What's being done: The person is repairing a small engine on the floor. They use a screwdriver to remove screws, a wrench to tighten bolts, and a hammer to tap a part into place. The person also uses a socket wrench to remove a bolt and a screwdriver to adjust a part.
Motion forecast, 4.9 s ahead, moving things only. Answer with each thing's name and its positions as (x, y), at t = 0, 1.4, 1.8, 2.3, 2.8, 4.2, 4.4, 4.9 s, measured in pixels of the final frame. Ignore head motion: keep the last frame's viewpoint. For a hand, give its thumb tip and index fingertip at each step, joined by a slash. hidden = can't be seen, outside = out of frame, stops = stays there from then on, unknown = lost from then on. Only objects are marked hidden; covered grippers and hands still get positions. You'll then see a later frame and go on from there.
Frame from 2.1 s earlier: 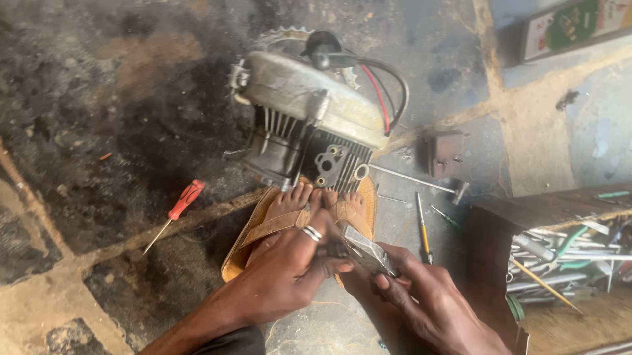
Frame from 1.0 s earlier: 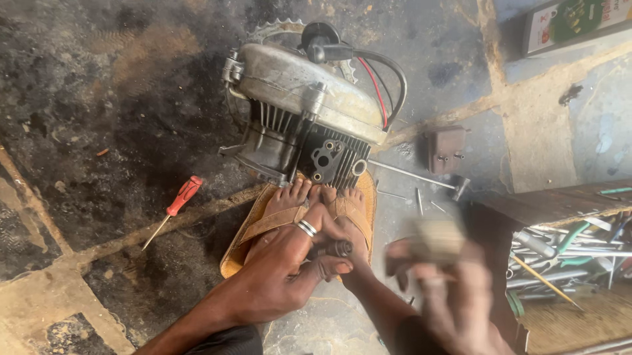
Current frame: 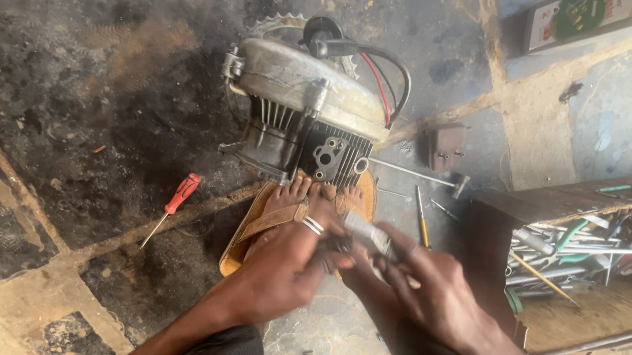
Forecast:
pliers with pink handles: (387, 251) (409, 243) (454, 246) (405, 246) (401, 250) (446, 253) (442, 253) (417, 213)
left hand: (339, 255)/(345, 236) (336, 253)/(335, 221) (341, 263)/(325, 190) (338, 256)/(329, 183) (351, 265)/(344, 233) (348, 267)/(344, 229) (350, 268)/(343, 221) (349, 276)/(345, 245)
right hand: (408, 256)/(414, 219) (405, 254)/(402, 226) (445, 257)/(450, 219) (401, 255)/(402, 227) (400, 261)/(400, 231) (458, 252)/(442, 229) (437, 263)/(441, 233) (412, 223)/(419, 201)

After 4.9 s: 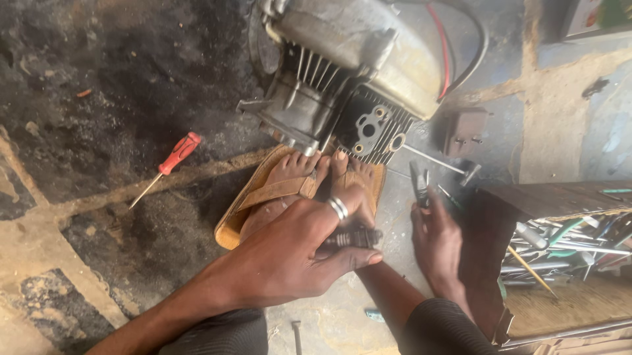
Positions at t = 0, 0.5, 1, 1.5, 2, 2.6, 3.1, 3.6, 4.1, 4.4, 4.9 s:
pliers with pink handles: (423, 199) (401, 223) stops
spark plug: (355, 239) (378, 259) (399, 258) (420, 146) (404, 143) (416, 128) (410, 132) (404, 136) (393, 130) hidden hidden
small metal engine: (348, 73) (348, 73) (348, 73) (348, 73) (343, 80) (329, 77) (330, 79) (328, 81) (328, 82) (331, 80) (336, 81)
left hand: (369, 262)/(362, 228) (380, 283)/(390, 252) (385, 285)/(394, 256) (402, 108)/(391, 28) (392, 83)/outside (379, 79)/outside (380, 83)/outside (381, 79)/outside (394, 80)/outside (389, 79)/outside (392, 82)/outside
right hand: (415, 209)/(426, 187) (402, 224)/(418, 201) (402, 266)/(401, 245) (428, 156)/(435, 140) (419, 161)/(414, 143) (412, 141)/(437, 149) (420, 142)/(441, 160) (410, 145)/(413, 136) (402, 156)/(398, 134) (407, 144)/(421, 138) (408, 140)/(420, 140)

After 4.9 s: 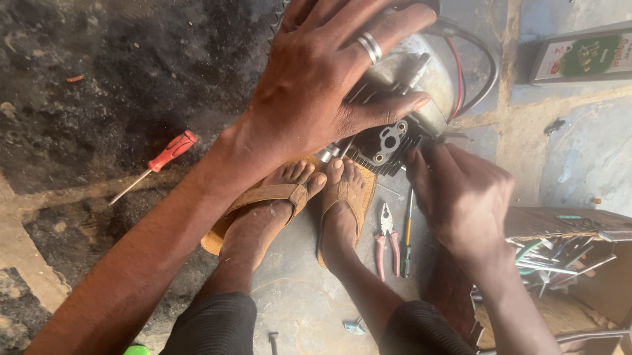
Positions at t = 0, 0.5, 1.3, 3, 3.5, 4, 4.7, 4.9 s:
small metal engine: (369, 99) (369, 97) (370, 97) (416, 99) (413, 102) (413, 104) (418, 94) (418, 87)
left hand: (415, 105)/(419, 17) (415, 105)/(422, 17) (413, 106)/(418, 18) (422, 96)/(415, 28) (420, 99)/(414, 34) (420, 101)/(412, 33) (422, 97)/(417, 15) (419, 93)/(415, 13)
right hand: (414, 158)/(426, 159) (411, 160)/(422, 155) (408, 159)/(421, 141) unknown

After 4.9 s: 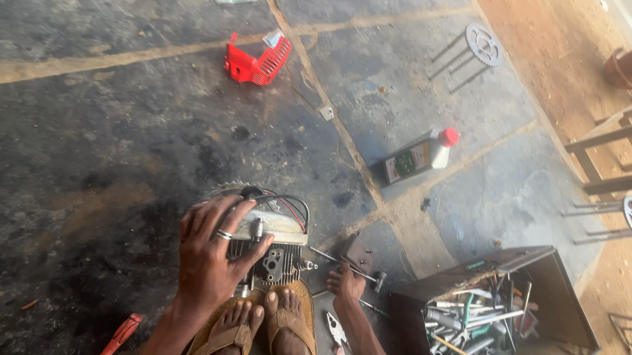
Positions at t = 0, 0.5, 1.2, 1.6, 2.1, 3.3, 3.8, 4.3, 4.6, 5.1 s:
small metal engine: (259, 242) (257, 238) (251, 238) (248, 240) (246, 239) (252, 239) (246, 235) (241, 233) (239, 231) (247, 238)
long-handled socket wrench: (348, 267) (345, 271) (375, 287) (349, 280) (354, 260) (348, 234) (336, 242) (312, 244) (315, 244) (330, 243)
right hand: (344, 260)/(340, 269) (347, 265)/(345, 271) (381, 300)/(372, 311) (363, 281)/(358, 287) (364, 258)/(362, 262) (351, 237)/(355, 233) (333, 255)/(339, 238) (312, 267)/(313, 247) (314, 260)/(316, 242) (320, 255)/(331, 243)

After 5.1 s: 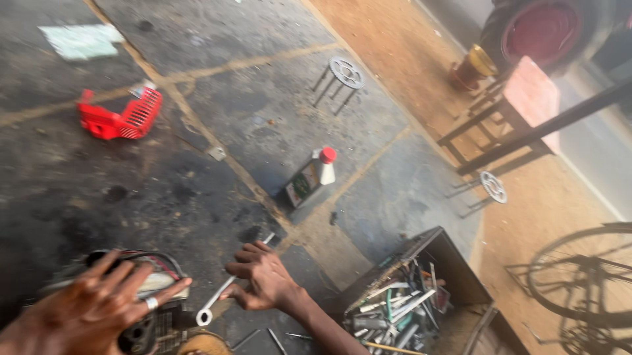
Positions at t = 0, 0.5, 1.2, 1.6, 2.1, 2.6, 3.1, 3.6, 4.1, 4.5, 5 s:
small metal engine: (133, 304) (128, 297) (142, 299) (149, 301) (146, 302) (147, 294) (147, 292) (148, 284) (145, 284) (135, 286) (133, 278)
long-handled socket wrench: (231, 280) (234, 270) (228, 281) (224, 287) (220, 290) (207, 291) (192, 280) (168, 266) (164, 266) (212, 254) (231, 281)
left hand: (143, 348)/(178, 282) outside/(193, 269) (179, 349)/(198, 270) (180, 345)/(199, 269) (178, 340)/(200, 266) (174, 346)/(196, 264) (176, 345)/(195, 266) (176, 341)/(194, 260) (170, 339)/(191, 257) (164, 341)/(190, 256) (155, 309)/(193, 249)
right hand: (219, 297)/(236, 278) (194, 331)/(222, 295) (196, 318)/(221, 294) (197, 320)/(225, 295) (197, 313)/(224, 293) (207, 318)/(213, 292) (210, 318)/(216, 296) (202, 308)/(214, 285) (201, 301)/(214, 292) (246, 252)/(255, 258) (253, 289)/(257, 282)

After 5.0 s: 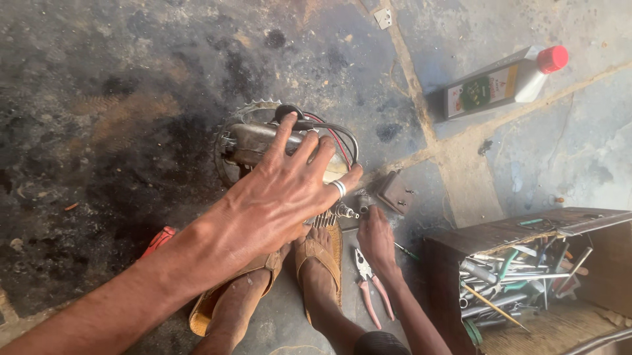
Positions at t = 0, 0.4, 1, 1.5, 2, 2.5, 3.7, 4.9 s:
spark plug: (349, 212) (349, 212) (328, 184) (265, 108) hidden hidden hidden hidden
small metal engine: (288, 170) (280, 171) (323, 219) (302, 176) (272, 157) (257, 154) (243, 162) (243, 162)
long-handled socket wrench: (365, 209) (357, 253) stops
brown box-shaped muffler: (394, 192) (394, 192) (394, 192) (394, 192) (394, 192) (394, 192) (406, 188) (165, 161)
left hand: (303, 211)/(360, 169) (300, 227)/(352, 159) (289, 249)/(300, 173) (252, 155)/(270, 131) (248, 168)/(211, 120) (214, 162)/(205, 119) (137, 217)/(135, 168) (137, 122)/(215, 122)
right hand: (364, 216)/(369, 211) (334, 231)/(353, 183) (366, 227)/(357, 196) (325, 195)/(347, 170) (280, 154)/(313, 146) (412, 178)/(429, 155) (406, 218)/(422, 170) (238, 102)/(237, 74)

